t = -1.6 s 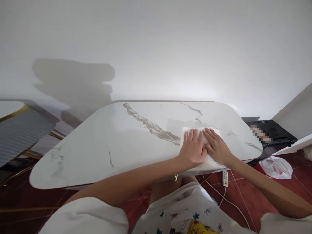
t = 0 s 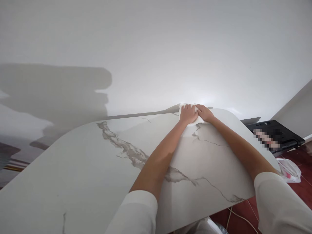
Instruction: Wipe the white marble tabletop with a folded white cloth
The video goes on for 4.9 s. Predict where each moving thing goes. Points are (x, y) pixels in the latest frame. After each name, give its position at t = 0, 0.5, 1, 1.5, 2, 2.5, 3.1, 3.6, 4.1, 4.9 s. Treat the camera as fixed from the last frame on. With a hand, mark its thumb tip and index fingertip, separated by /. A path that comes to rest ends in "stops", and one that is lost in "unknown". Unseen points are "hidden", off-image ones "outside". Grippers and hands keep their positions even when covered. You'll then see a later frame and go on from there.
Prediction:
folded white cloth: (194, 114) (196, 121) (204, 141) (207, 177) (221, 171) (211, 137) (196, 120) (198, 116) (205, 123) (223, 160)
left hand: (196, 111)/(195, 107) (198, 119)/(197, 112) (204, 138)/(201, 127) (207, 172)/(204, 152) (225, 168)/(221, 148) (214, 136)/(211, 125) (199, 116)/(197, 109) (202, 113)/(200, 107) (208, 121)/(206, 113) (228, 159)/(223, 142)
right hand: (197, 110)/(194, 106) (200, 116)/(196, 111) (205, 134)/(200, 125) (209, 168)/(203, 151) (226, 162)/(218, 147) (215, 132)/(209, 124) (200, 114)/(196, 109) (202, 112)/(198, 107) (208, 118)/(204, 112) (227, 154)/(220, 140)

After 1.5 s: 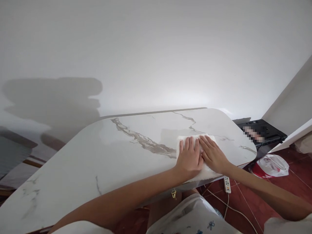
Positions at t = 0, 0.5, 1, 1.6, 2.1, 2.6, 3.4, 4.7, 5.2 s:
folded white cloth: (199, 158) (211, 153) (204, 130) (192, 118) (194, 115) (200, 120) (213, 146) (206, 120) (202, 114)
left hand: (199, 154)/(198, 140) (213, 150)/(211, 136) (205, 128)/(204, 121) (194, 114)/(193, 109) (197, 112)/(195, 107) (202, 118)/(200, 112) (216, 144)/(212, 132) (209, 117)/(207, 112) (206, 110)/(204, 107)
right hand: (201, 151)/(196, 139) (215, 147)/(209, 136) (207, 126)/(202, 120) (195, 113)/(192, 109) (197, 111)/(193, 107) (202, 116)/(198, 112) (216, 141)/(211, 131) (209, 115)/(205, 112) (206, 110)/(202, 107)

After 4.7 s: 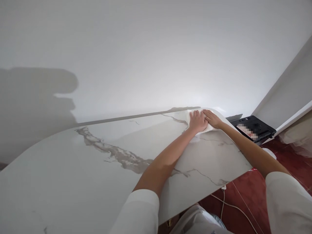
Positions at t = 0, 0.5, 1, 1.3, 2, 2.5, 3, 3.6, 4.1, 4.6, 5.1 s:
folded white cloth: (201, 122) (196, 114) (204, 116) (211, 124) (229, 155) (233, 143) (221, 122) (195, 114) (164, 118) (113, 128) (48, 157)
left hand: (205, 119)/(202, 113) (200, 111)/(198, 106) (208, 114)/(206, 109) (216, 122)/(213, 115) (234, 152)/(228, 139) (239, 141)/(233, 130) (225, 120)/(223, 115) (198, 112)/(197, 107) (165, 116)/(166, 111) (113, 126)/(118, 117) (42, 155)/(49, 139)
right hand: (204, 116)/(200, 112) (200, 110)/(196, 106) (207, 112)/(204, 108) (215, 119)/(211, 114) (233, 148)/(226, 137) (236, 137)/(230, 129) (224, 118)/(220, 113) (199, 110)/(196, 106) (168, 113)/(165, 110) (117, 122)/(117, 119) (41, 150)/(47, 142)

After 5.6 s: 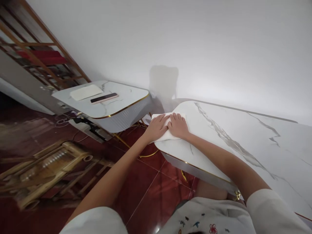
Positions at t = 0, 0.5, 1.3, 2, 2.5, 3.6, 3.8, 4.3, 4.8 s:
folded white cloth: (168, 127) (173, 142) (191, 117) (198, 106) (202, 110) (186, 141) (191, 145) (203, 131) (208, 115)
left hand: (167, 125)/(170, 117) (172, 140)/(174, 128) (190, 112)/(193, 107) (196, 103)/(198, 100) (201, 106)/(204, 102) (186, 136)/(189, 126) (191, 140)/(194, 129) (203, 126)/(206, 118) (206, 111)/(210, 107)
right hand: (170, 121)/(170, 115) (175, 136)/(174, 127) (192, 113)/(194, 108) (200, 103)/(200, 101) (204, 106)/(206, 103) (189, 138)/(193, 128) (194, 142)/(198, 131) (207, 128)/(208, 120) (210, 112)/(211, 108)

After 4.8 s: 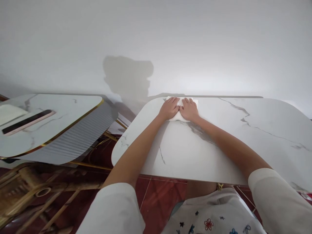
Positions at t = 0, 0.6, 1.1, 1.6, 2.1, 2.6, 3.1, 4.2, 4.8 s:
folded white cloth: (180, 109) (182, 102) (189, 104) (188, 118) (178, 148) (193, 158) (192, 120) (200, 102) (201, 113)
left hand: (177, 106)/(181, 100) (180, 99)/(182, 95) (187, 100)/(189, 95) (186, 114)/(188, 106) (176, 141)/(177, 127) (189, 152)/(188, 136) (190, 116)/(192, 108) (198, 98)/(199, 94) (199, 110)/(201, 102)
right hand: (181, 106)/(182, 102) (184, 99)/(184, 96) (190, 100)/(191, 96) (189, 115)/(191, 107) (179, 143)/(181, 129) (194, 155)/(192, 139) (194, 117)/(193, 110) (202, 99)/(201, 94) (204, 110)/(203, 104)

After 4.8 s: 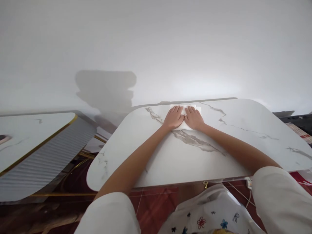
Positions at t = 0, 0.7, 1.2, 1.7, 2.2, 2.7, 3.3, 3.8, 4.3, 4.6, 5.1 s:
folded white cloth: (184, 118) (178, 157) (191, 148) (186, 116) (184, 108) (195, 106) (198, 115) (201, 131) (207, 156) (213, 153) (205, 121)
left hand: (182, 115)/(183, 108) (175, 151)/(175, 137) (190, 144)/(189, 132) (184, 114)/(185, 107) (182, 105)/(183, 101) (193, 102)/(195, 100) (196, 112)/(196, 106) (199, 128)/(199, 119) (204, 152)/(205, 137) (210, 147)/(211, 134) (202, 117)/(202, 111)
right hand: (186, 115)/(186, 109) (179, 154)/(177, 140) (194, 147)/(190, 134) (187, 114)/(185, 109) (185, 105)/(183, 101) (197, 103)/(195, 99) (200, 113)/(197, 106) (203, 129)/(200, 120) (209, 154)/(204, 140) (215, 149)/(210, 136) (206, 118)/(202, 112)

